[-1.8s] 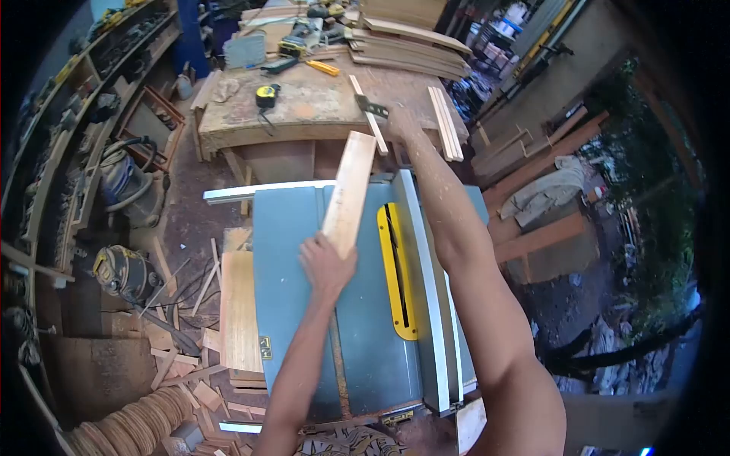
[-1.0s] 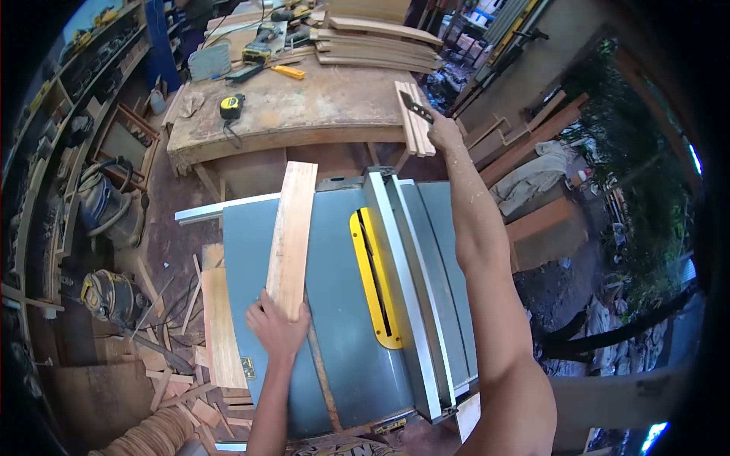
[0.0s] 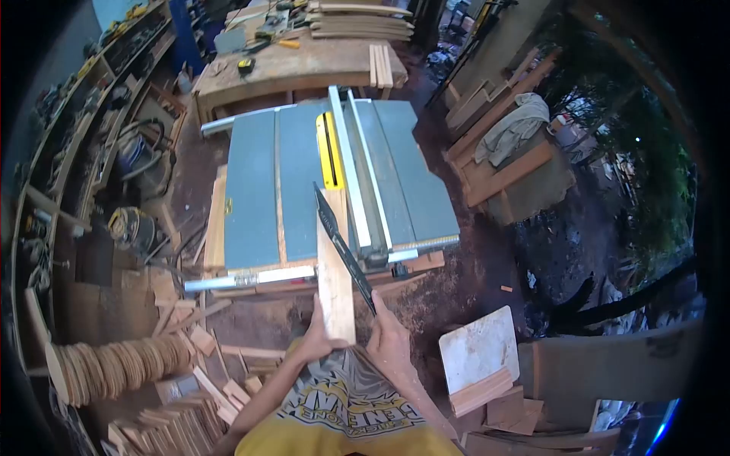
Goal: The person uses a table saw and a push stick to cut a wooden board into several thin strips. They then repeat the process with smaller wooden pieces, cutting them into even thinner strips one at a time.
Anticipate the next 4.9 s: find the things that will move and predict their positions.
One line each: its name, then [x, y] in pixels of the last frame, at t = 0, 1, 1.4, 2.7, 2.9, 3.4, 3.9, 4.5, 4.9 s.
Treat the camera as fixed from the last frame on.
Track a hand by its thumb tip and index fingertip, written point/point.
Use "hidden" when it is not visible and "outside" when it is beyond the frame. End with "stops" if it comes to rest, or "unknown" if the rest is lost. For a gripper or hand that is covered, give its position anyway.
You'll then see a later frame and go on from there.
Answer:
black plastic push stick: [344, 249] [364, 276] [366, 280] [365, 286] [364, 280] [361, 254] [351, 222] [342, 184] [338, 167]
pale wooden board: [334, 268] [340, 249] [338, 231] [331, 198] [332, 191] [328, 174] [322, 151] [317, 127] [314, 116]
left hand: [348, 343]/[312, 293] [348, 326]/[327, 271] [342, 305]/[322, 253] [335, 253]/[316, 223] [327, 252]/[317, 230] [325, 231]/[319, 217] [322, 206]/[315, 194] [318, 179]/[314, 168] [316, 165]/[312, 157]
right hand: [379, 323]/[380, 292] [387, 353]/[392, 318] [387, 357]/[395, 319] [381, 377]/[388, 335] [380, 371]/[387, 328] [376, 344]/[383, 298] [369, 305]/[374, 258] [358, 260]/[363, 216] [354, 234]/[359, 192]

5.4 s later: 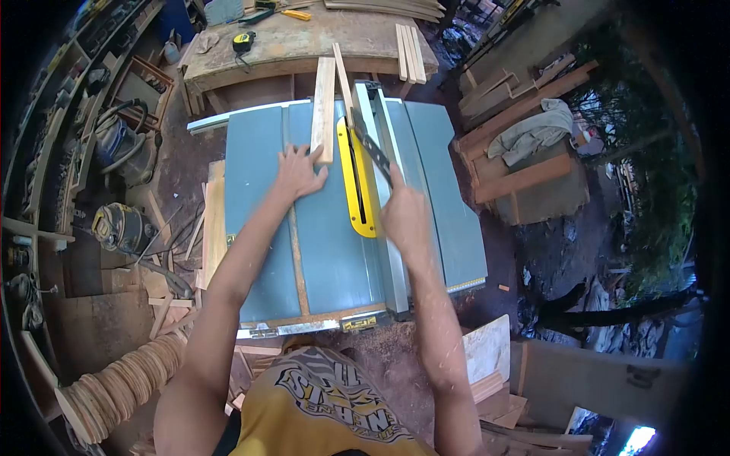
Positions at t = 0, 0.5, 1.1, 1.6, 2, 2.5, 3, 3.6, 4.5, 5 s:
black plastic push stick: [372, 148] [350, 44] [284, 35] outside [380, 308] [397, 365] [404, 368] [415, 373] [415, 387] [410, 368]
pale wooden board: [324, 109] [291, 196] [282, 187] [276, 237] [348, 329] [379, 322] [378, 311] [374, 282] [384, 277] [380, 264]
thin wooden strip: [343, 83] [324, 45] [253, 39] [265, 46] stops
left hand: [324, 169]/[318, 147] [296, 279]/[282, 265] [294, 274]/[279, 260] [279, 314]/[252, 292] [346, 396]/[321, 365] [384, 387]/[367, 358] [383, 375]/[366, 345] [380, 352]/[364, 320] [374, 312]/[356, 283] [362, 299]/[357, 291]
right hand: [393, 200]/[397, 164] [365, 61]/[364, 50] [293, 45]/[295, 38] [402, 21]/outside [432, 372]/[434, 346] [415, 412]/[422, 391] [422, 415]/[430, 394] [427, 422]/[437, 400] [422, 441]/[436, 417] [415, 430]/[428, 403]

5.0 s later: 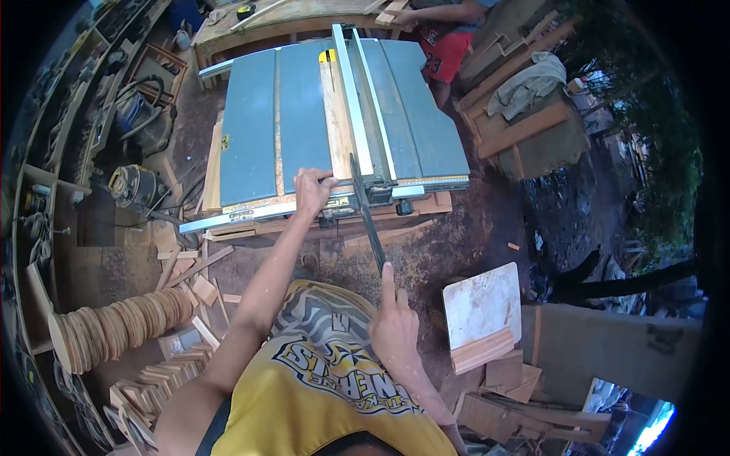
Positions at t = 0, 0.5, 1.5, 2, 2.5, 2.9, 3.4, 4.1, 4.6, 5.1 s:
black plastic push stick: [367, 214] [362, 190] [349, 140] [341, 116] [340, 101] [336, 88] [334, 67] [330, 37] [331, 54] [327, 52]
pale wooden board: [336, 119] [333, 105] [320, 66] [312, 53] [309, 44] [304, 42] [302, 39] [304, 51] [184, 117] [163, 175]
left hand: [335, 181]/[330, 175] [332, 166]/[332, 160] [302, 223]/[316, 226] [279, 199]/[295, 187] [256, 210]/[270, 201] [254, 219]/[269, 215] [271, 109]/[272, 118] [290, 26]/[292, 33] [157, 100]/[166, 104] [130, 167]/[139, 169]
right hand: [383, 314]/[393, 265] [379, 287]/[389, 236] [363, 221]/[376, 174] [355, 192]/[368, 144] [358, 165]/[365, 125] [358, 141]/[363, 106] [357, 106]/[360, 77] [347, 72]/[352, 46] [356, 85]/[355, 62] [353, 82]/[353, 57]

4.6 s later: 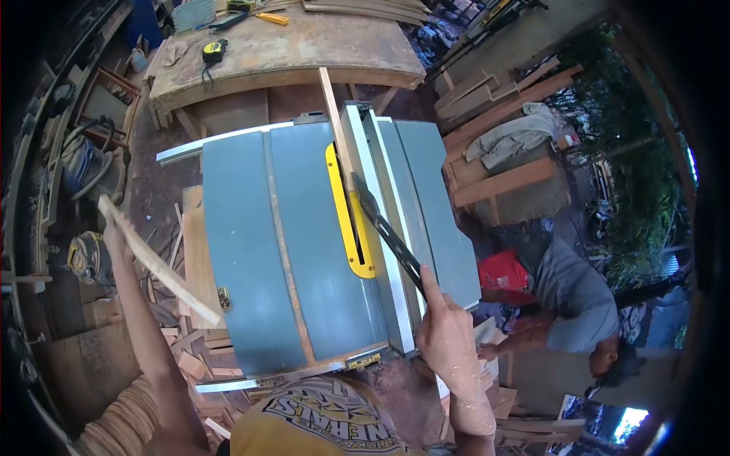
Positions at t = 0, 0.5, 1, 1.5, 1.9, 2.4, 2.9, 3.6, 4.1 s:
black plastic push stick: [389, 234] [384, 230] [388, 235] [366, 114] [381, 147] [347, 374] [434, 382] [424, 422] [433, 415]
pale wooden board: [157, 264] [160, 348] [163, 357] [168, 384] [171, 399] outside [408, 406] [419, 412] [415, 404]
thin wooden strip: [336, 128] [338, 126] [338, 119] [312, 22] [312, 22] [312, 22] [312, 22] hidden hidden
left hand: [107, 209]/[121, 210] [101, 309]/[111, 306] [107, 325]/[117, 321] [113, 359]/[122, 355] [109, 347]/[117, 336] [292, 400]/[291, 387] [384, 398]/[371, 382] [410, 411]/[381, 379] [405, 407]/[374, 374]
right hand: [435, 315]/[430, 269] [428, 305]/[428, 259] [446, 287]/[435, 255] [409, 151]/[401, 125] [438, 267]/[453, 222] [384, 424]/[386, 413] [428, 432]/[432, 422] [435, 454]/[441, 434] [435, 448]/[446, 426]

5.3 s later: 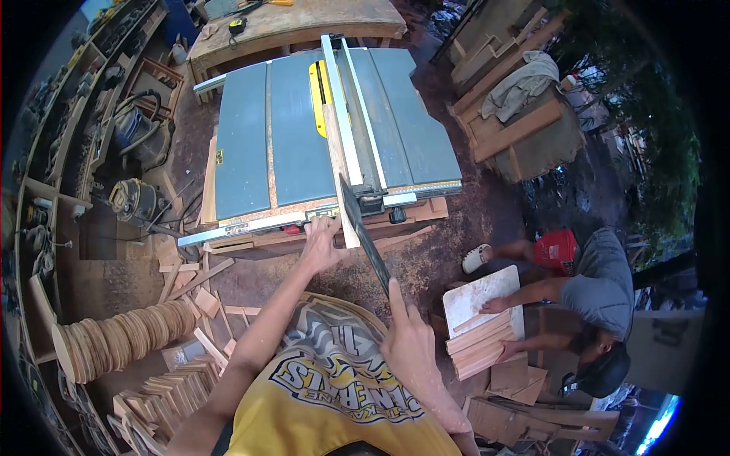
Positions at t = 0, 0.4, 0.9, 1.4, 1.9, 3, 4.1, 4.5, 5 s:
black plastic push stick: [366, 237] [374, 261] [365, 245] [355, 217] [344, 196] [328, 143] [323, 117] [319, 110] [311, 83]
pale wooden board: [339, 174] [337, 161] [333, 144] [330, 129] [314, 107] [298, 73] [293, 57] [288, 52] [284, 46]
left hand: [346, 254]/[341, 216] [347, 232]/[338, 198] [346, 219]/[337, 182] [342, 201]/[332, 179] [337, 217]/[336, 217] [277, 247]/[291, 249] [282, 248]/[288, 254] [283, 247]/[287, 253] [281, 257]/[283, 260]
right hand: [393, 332]/[399, 279] [400, 361]/[405, 311] [381, 347]/[387, 298] [362, 328]/[369, 273] [353, 296]/[363, 239] [339, 234]/[345, 179] [333, 195]/[339, 148] [333, 187]/[339, 139] [329, 130]/[330, 99]

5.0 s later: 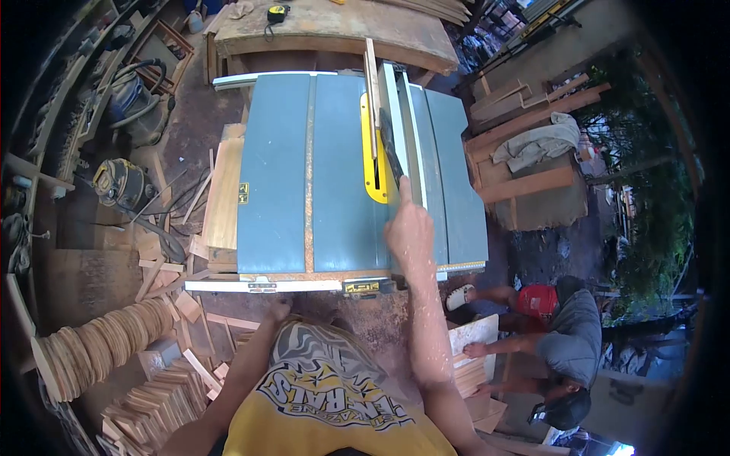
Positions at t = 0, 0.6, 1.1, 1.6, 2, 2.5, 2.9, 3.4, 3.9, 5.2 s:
black plastic push stick: [391, 150] [392, 114] [394, 101] [391, 88] [388, 18] [352, 19] [357, 15] [415, 36] [412, 21] [346, 235]
pale wooden board: [373, 91] [373, 56] [383, 44] [377, 30] [367, 6] outside [354, 6] [402, 24] [413, 39] [413, 39]
very thin wooden offcut: hidden [374, 111] [370, 120] [252, 12] [111, 274] hidden hidden hidden hidden hidden
left hand: [290, 296]/[289, 296] [312, 124]/[306, 138] [370, 67]/[354, 67] outside [113, 279]/[105, 279] [144, 261]/[135, 262] [170, 237]/[159, 238] [186, 232]/[175, 233] [199, 256]/[205, 261] [208, 303]/[214, 295]
right hand: [402, 220]/[410, 180] [405, 162]/[409, 132] [398, 159]/[412, 126] [399, 138]/[406, 109] [405, 42]/[403, 29] [371, 36]/[372, 29] [362, 29]/[368, 24] [423, 54]/[431, 45] [439, 47]/[430, 27] [399, 314]/[405, 290]

